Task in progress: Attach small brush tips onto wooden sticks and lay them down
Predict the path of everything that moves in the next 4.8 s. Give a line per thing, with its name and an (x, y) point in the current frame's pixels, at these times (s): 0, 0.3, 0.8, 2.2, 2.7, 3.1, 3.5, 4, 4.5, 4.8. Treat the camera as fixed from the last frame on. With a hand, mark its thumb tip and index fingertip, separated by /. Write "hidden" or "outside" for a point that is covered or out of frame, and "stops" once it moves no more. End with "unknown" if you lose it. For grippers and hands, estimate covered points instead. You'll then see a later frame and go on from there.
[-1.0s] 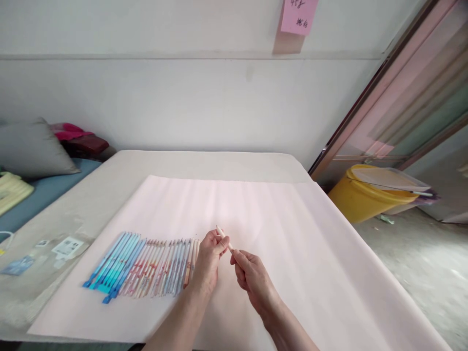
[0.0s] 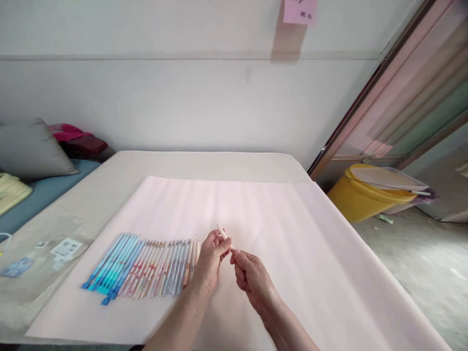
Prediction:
peach-colored wooden brush stick: (231, 249) (231, 249) (231, 248) (235, 251) (232, 250) (235, 251) (234, 250) (222, 244) (215, 252) (203, 269)
left hand: (230, 240)/(227, 233) (229, 240)/(227, 235) (231, 243)/(229, 235) (236, 245)/(234, 234) (233, 241)/(230, 241) (233, 242)/(233, 238) (230, 241)/(233, 241) (215, 230)/(216, 229) (204, 226)/(201, 224) (184, 220)/(181, 218)
right hand: (237, 250)/(234, 263) (236, 250)/(234, 264) (238, 250)/(235, 264) (241, 246)/(234, 250) (237, 249)/(236, 258) (241, 249)/(239, 257) (248, 246)/(240, 247) (239, 251)/(237, 255) (227, 274)/(223, 265) (215, 290)/(211, 277)

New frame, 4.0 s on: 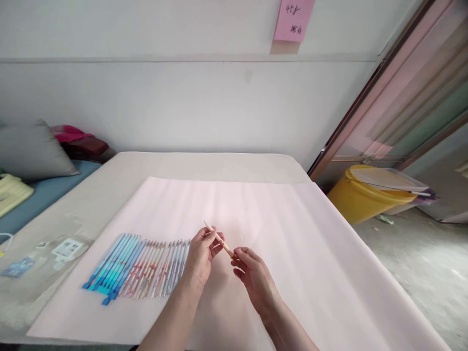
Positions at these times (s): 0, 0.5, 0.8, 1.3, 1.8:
peach-colored wooden brush stick: (222, 244) (215, 252) (203, 269) (200, 279) (200, 279)
left hand: (215, 230)/(216, 229) (204, 227)/(201, 224) (184, 220)/(182, 219) (187, 220)/(186, 219) (220, 237)/(219, 236)
right hand: (239, 251)/(237, 255) (227, 275)/(223, 265) (215, 290)/(211, 277) (248, 249)/(250, 237) (250, 247)/(256, 232)

